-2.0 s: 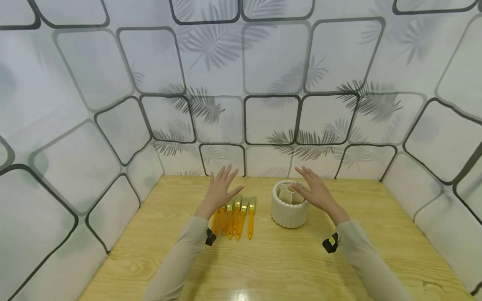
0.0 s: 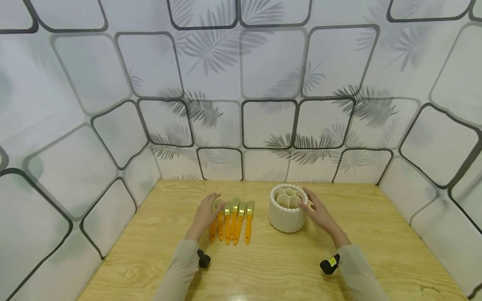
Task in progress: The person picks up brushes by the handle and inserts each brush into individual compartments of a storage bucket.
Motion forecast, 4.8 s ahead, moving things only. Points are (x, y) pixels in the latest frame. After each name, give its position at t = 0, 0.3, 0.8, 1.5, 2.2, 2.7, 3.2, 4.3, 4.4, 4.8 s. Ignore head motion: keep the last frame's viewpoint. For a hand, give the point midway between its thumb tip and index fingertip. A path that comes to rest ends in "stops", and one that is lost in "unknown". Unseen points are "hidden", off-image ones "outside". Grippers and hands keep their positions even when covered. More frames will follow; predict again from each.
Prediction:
left hand: (223, 198) (222, 201) (220, 204) (216, 207) (213, 210) (212, 215) (213, 219) stops
right hand: (301, 194) (303, 196) (303, 199) (301, 204) (301, 206) stops

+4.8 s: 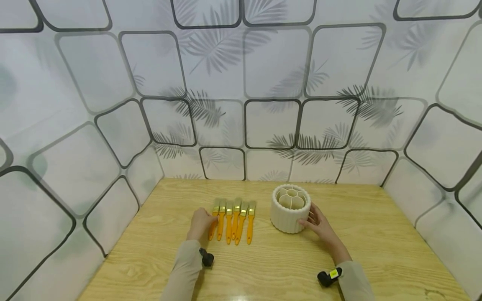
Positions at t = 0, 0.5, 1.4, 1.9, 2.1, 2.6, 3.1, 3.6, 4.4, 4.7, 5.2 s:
orange-handled paintbrush: (214, 219) (211, 220) (211, 219) (212, 218) (211, 216) (212, 213) (213, 210) (214, 207) (216, 204) (218, 202) (222, 200)
left hand: (215, 221) (211, 220) (211, 221) (212, 216) (211, 213) (212, 210) (214, 207) (215, 205) (217, 202) (218, 200) (222, 199)

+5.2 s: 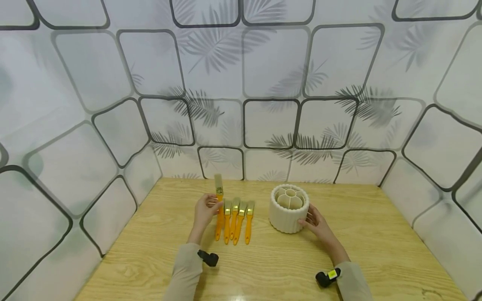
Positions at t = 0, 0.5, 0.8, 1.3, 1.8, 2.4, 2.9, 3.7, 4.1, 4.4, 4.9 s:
orange-handled paintbrush: (221, 200) (224, 198) (227, 198) (230, 197) (235, 198) (240, 196) (245, 194) (251, 191) (254, 189) (257, 188) (259, 186)
left hand: (221, 199) (224, 198) (227, 198) (230, 197) (235, 197) (240, 196) (245, 195) (251, 191) (254, 189) (256, 189) (259, 187)

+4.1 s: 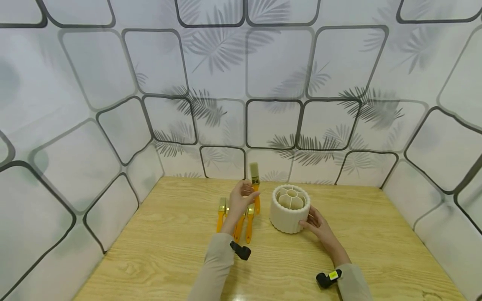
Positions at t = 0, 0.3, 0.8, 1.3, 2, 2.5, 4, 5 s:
orange-handled paintbrush: (256, 188) (259, 187) (261, 186) (264, 183) (268, 179) (270, 178) (280, 179) (283, 183)
left hand: (256, 189) (258, 189) (260, 187) (264, 184) (267, 181) (270, 180) (280, 181) (282, 185)

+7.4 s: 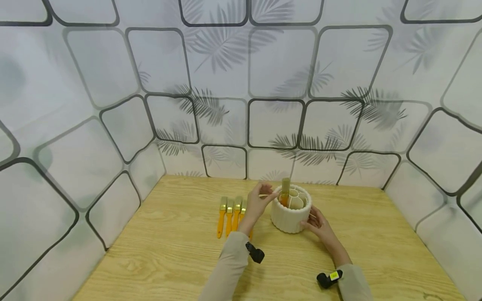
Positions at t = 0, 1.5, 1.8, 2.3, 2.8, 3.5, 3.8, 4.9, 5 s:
left hand: (274, 190) (263, 194) (261, 195) (254, 196) (251, 199) (247, 202) (244, 203) (239, 206) (238, 207)

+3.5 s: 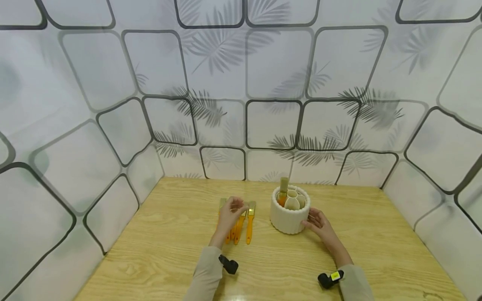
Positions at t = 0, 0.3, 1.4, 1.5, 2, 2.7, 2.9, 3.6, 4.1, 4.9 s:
left hand: (245, 203) (243, 204) (238, 208) (237, 208) (236, 209) (233, 211) (231, 211) (229, 212) (227, 213) (223, 216)

